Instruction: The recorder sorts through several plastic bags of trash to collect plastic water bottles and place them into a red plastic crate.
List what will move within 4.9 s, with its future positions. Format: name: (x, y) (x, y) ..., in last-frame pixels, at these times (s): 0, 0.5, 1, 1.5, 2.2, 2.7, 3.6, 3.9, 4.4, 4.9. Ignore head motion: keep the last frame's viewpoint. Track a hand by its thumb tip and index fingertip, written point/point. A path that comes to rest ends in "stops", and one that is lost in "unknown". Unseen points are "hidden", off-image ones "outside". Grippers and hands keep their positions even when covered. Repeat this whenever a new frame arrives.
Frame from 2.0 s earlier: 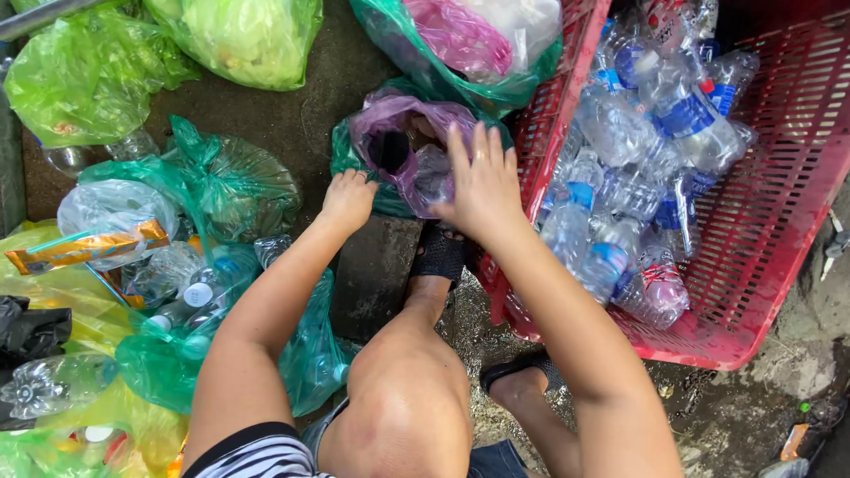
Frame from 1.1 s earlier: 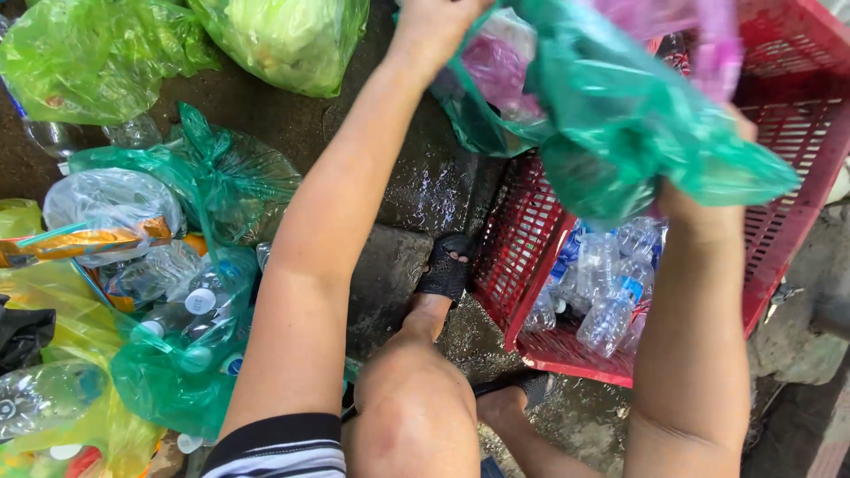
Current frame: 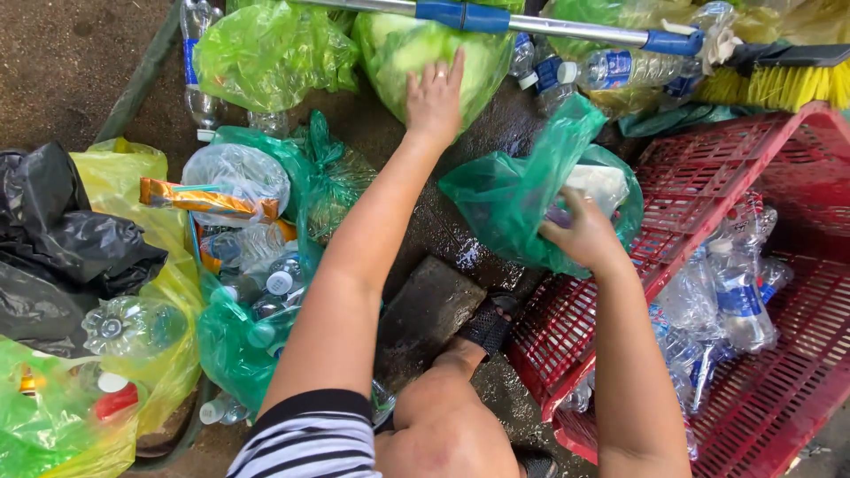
green bag with purple bag inside: (551, 179) (537, 193) (518, 236) (528, 230) (573, 232) outside (524, 232) hidden hidden hidden
green bag of pink and white trash: (545, 210) (556, 200) (553, 218) (569, 224) (576, 197) outside (572, 165) (481, 166) (583, 124) (528, 147)
lime bag of vegetable scraps: (432, 56) (412, 117) (418, 132) (425, 147) (367, 182) (436, 149) (505, 116) (503, 135) (581, 136) (550, 120)
broom with blue and silver handle: (571, 29) (571, 29) (537, 32) (527, 33) stops
small knotted green bag of scraps: (339, 183) (339, 183) (339, 183) (339, 183) (339, 183) (339, 183) (339, 183) (339, 183) (339, 183) (354, 146)
left hand: (464, 101)/(456, 50) (391, 213)/(382, 199) unknown
right hand: (542, 231)/(554, 194) (500, 221)/(514, 181) (489, 257)/(490, 237) (486, 309)/(508, 220) (611, 230)/(618, 212) outside (552, 199)/(562, 182) (476, 183)/(488, 165) (540, 184)/(554, 158) (579, 185)/(606, 113)

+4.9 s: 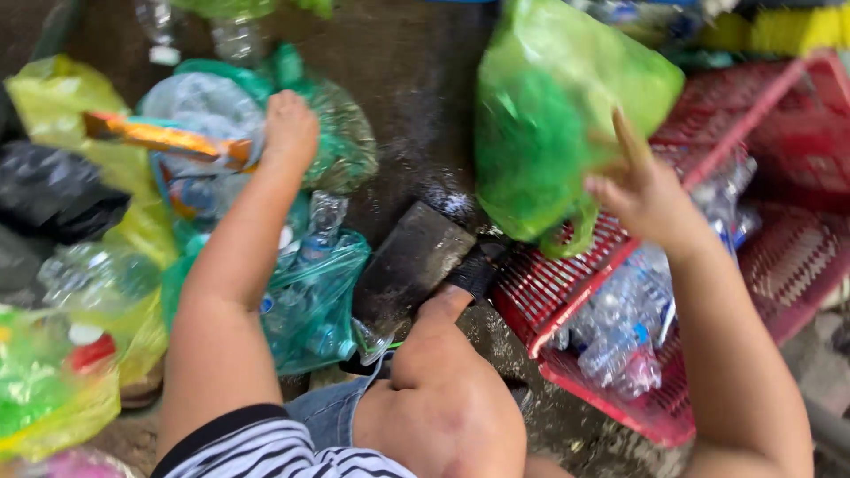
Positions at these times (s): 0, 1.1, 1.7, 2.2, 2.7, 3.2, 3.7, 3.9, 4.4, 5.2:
green bag of pink and white trash: (531, 139) hidden hidden hidden hidden hidden hidden hidden (654, 191) (654, 191)
lime bag of vegetable scraps: (564, 119) (570, 88) (622, 119) (612, 135) (504, 111) (501, 114) (583, 102) (576, 108) (563, 138) (563, 138)
small knotted green bag of scraps: (332, 133) (535, 219) (575, 183) (566, 136) (463, 149) (439, 139) hidden hidden hidden hidden
green bag of wrappers and bottles: (212, 166) (212, 166) (212, 166) (212, 166) (212, 166) (221, 208) (410, 164) (471, 173) (447, 169) (452, 192)
empty green plastic bag: (183, 285) (183, 285) (183, 285) (183, 285) (183, 285) (221, 354) (500, 255) (587, 259) (487, 227) (661, 152)
water bottle with light blue label: hidden hidden hidden hidden hidden (251, 239) (392, 148) (478, 172) (471, 170) (461, 208)
orange wrapper with blue edge: (166, 138) (166, 138) (166, 138) (166, 138) (166, 138) (166, 138) (310, 162) (415, 187) (384, 142) (576, 167)
clear bag with cup and straw: (202, 110) (202, 110) (202, 110) (202, 110) (202, 110) (202, 110) (311, 122) (413, 150) (441, 144) (441, 144)
left hand: (305, 124)/(298, 120) (524, 214)/(514, 204) (628, 120)/(629, 94) (513, 18)/(508, 23) (346, 163)/(331, 157) (269, 254)/(253, 268) (594, 115)/(576, 131) (693, 166)/(669, 156) (463, 172)/(459, 161) (437, 197)/(421, 188)
right hand: (590, 186)/(620, 107) (595, 186)/(585, 177) outside outside (706, 124)/(717, 106) (702, 101)/(682, 85) (815, 79)/(754, 56) (784, 136)/(781, 124) (515, 263)/(519, 251) (696, 210)/(795, 177)

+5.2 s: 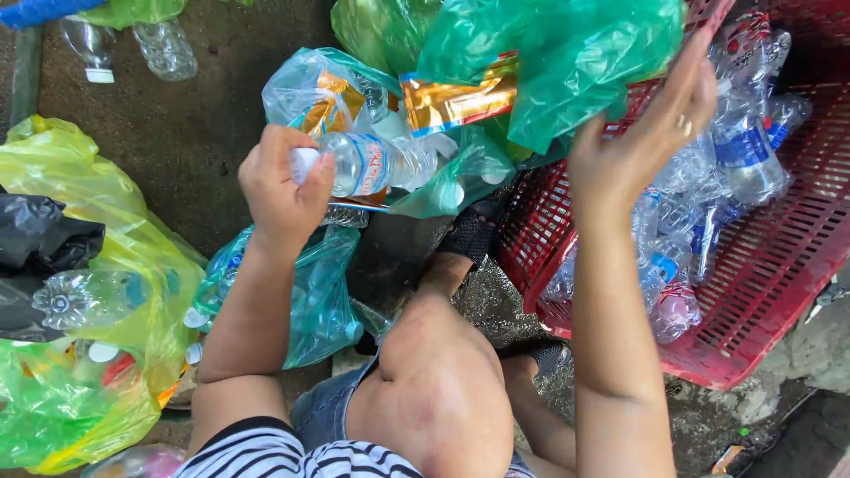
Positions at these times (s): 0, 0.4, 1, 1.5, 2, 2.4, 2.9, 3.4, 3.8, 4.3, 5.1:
green bag of wrappers and bottles: (379, 139) (379, 139) (379, 139) (379, 139) (379, 139) (379, 139) (395, 145) (390, 148) (385, 137) (400, 142) (400, 142)
empty green plastic bag: (564, 60) (529, 47) (614, 176) (610, 180) (554, 113) (471, 15) stops
water bottle with light blue label: (372, 163) (386, 134) (741, 271) (787, 350) (679, 270) (635, 134) stops
bottle with yellow and red label: hidden hidden hidden hidden hidden hidden hidden (428, 212) (424, 200) (535, 233) (582, 243)
left hand: (328, 156)/(310, 150) (296, 136)/(283, 122) (689, 160)/(674, 180) (655, 275)/(649, 258) unknown
right hand: (610, 117)/(690, 52) (491, 92)/(496, 71) (753, 327)/(829, 301) outside (667, 285)/(710, 278) (565, 222)/(583, 193) (447, 222)/(444, 175) (450, 218)/(465, 219) (461, 218)/(480, 176) (660, 211)/(637, 220) (609, 265)/(654, 215)

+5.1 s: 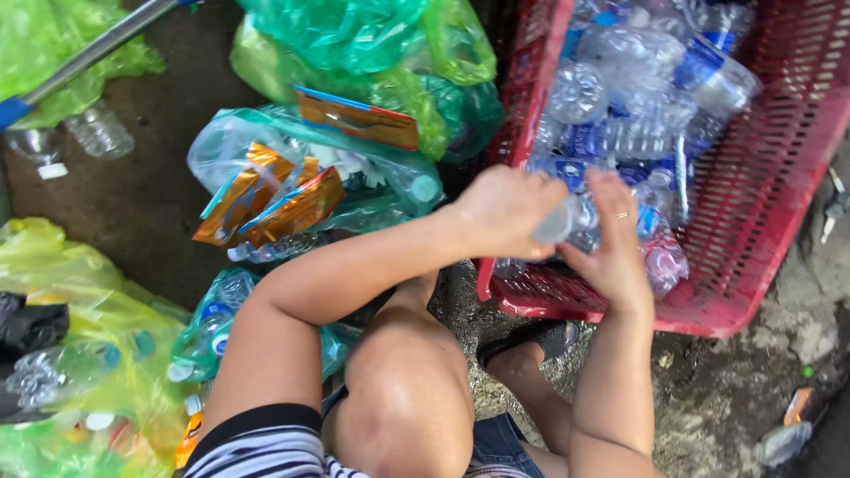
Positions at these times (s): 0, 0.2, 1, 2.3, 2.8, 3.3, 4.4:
green bag of wrappers and bottles: (325, 170) (325, 170) (307, 212) (296, 205) (296, 205) (284, 200) (286, 192)
water bottle with dark blue label: hidden hidden hidden (663, 243) (657, 269) (555, 234) hidden
orange foil wrapper: (242, 194) (242, 194) (242, 194) (242, 194) (242, 194) (261, 223) (269, 169)
clear bag with cup and straw: (232, 150) (232, 150) (232, 150) (232, 150) (232, 150) (232, 150) (171, 172)
left hand: (549, 246)/(545, 195) (439, 217)/(431, 204) (363, 231)/(355, 200) (584, 167)/(569, 167) (575, 199)/(588, 170) (217, 231)/(190, 215) (207, 185)/(105, 175)
right hand: (568, 238)/(591, 180) (554, 235)/(568, 192) (410, 256)/(422, 212) (750, 288)/(707, 235) (671, 309)/(698, 281) (530, 256)/(547, 217) (312, 224)/(288, 170)

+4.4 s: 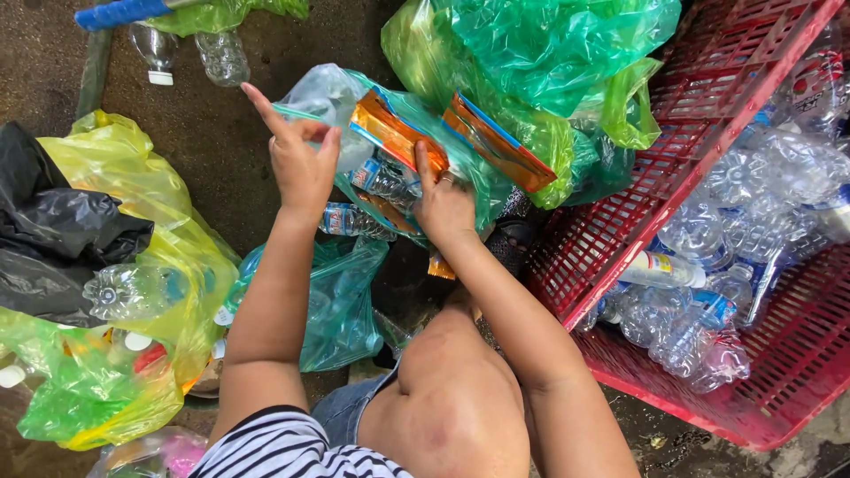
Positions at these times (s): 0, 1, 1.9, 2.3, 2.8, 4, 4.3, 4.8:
green bag of wrappers and bottles: (412, 166) (412, 144) (417, 157) stops
water bottle with light blue label: (385, 179) hidden (639, 264) (665, 254) (687, 262) hidden hidden hidden
water bottle with light blue label: hidden hidden hidden hidden hidden (502, 226) (658, 317) (723, 268)
orange foil wrapper: (396, 133) (468, 123) (436, 204) stops
clear bag with cup and straw: (325, 113) (347, 123) stops
left hand: (337, 132)/(240, 88) (474, 203)/(476, 165) (592, 276)/(638, 278) (653, 208)/(640, 211) (703, 286)/(687, 220) (470, 262)/(469, 174) (598, 353)/(675, 335) (694, 240)/(649, 196)
right hand: (415, 204)/(423, 143) (488, 192)/(509, 152) (717, 242)/(671, 244) (750, 298)/(744, 283) (659, 262)/(733, 257) (652, 292)/(628, 250) (689, 270)/(646, 258) (706, 305)/(795, 285)

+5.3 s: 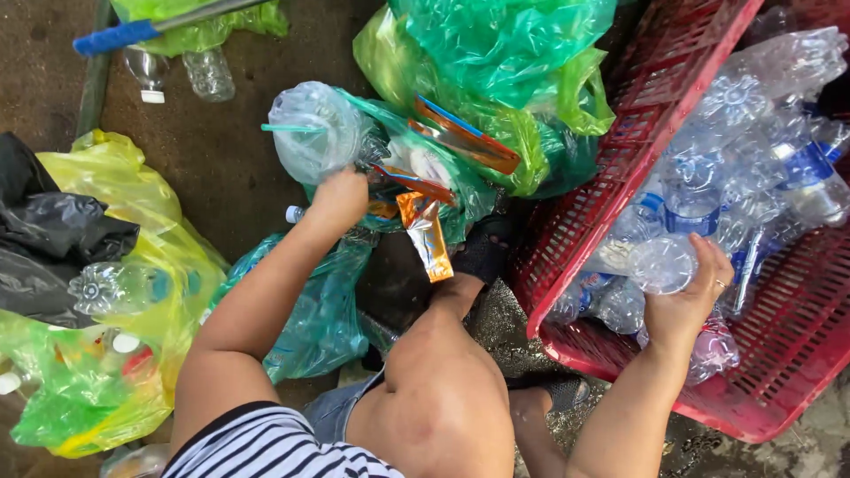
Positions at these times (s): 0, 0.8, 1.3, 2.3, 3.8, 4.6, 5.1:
green bag of plastic bottles: (303, 312) (303, 312) (303, 312) (303, 312) (303, 312) (221, 322) outside
water bottle with light blue label: (663, 263) (666, 221) (666, 221) hidden hidden hidden hidden
water bottle with light blue label: (369, 149) (380, 181) (611, 257) (626, 255) hidden hidden hidden
small water bottle with white cap: (308, 216) (308, 216) (308, 216) (349, 219) hidden (622, 274) (637, 294)
left hand: (362, 191)/(362, 183) (362, 223)/(355, 169) (559, 262)/(594, 215) (321, 225)/(332, 207) (590, 265)/(596, 245) (299, 295)/(302, 282) (187, 296)/(179, 311)
right hand: (641, 265)/(692, 241) (581, 259)/(574, 226) (711, 273)/(668, 258) (626, 265)/(658, 231) unknown

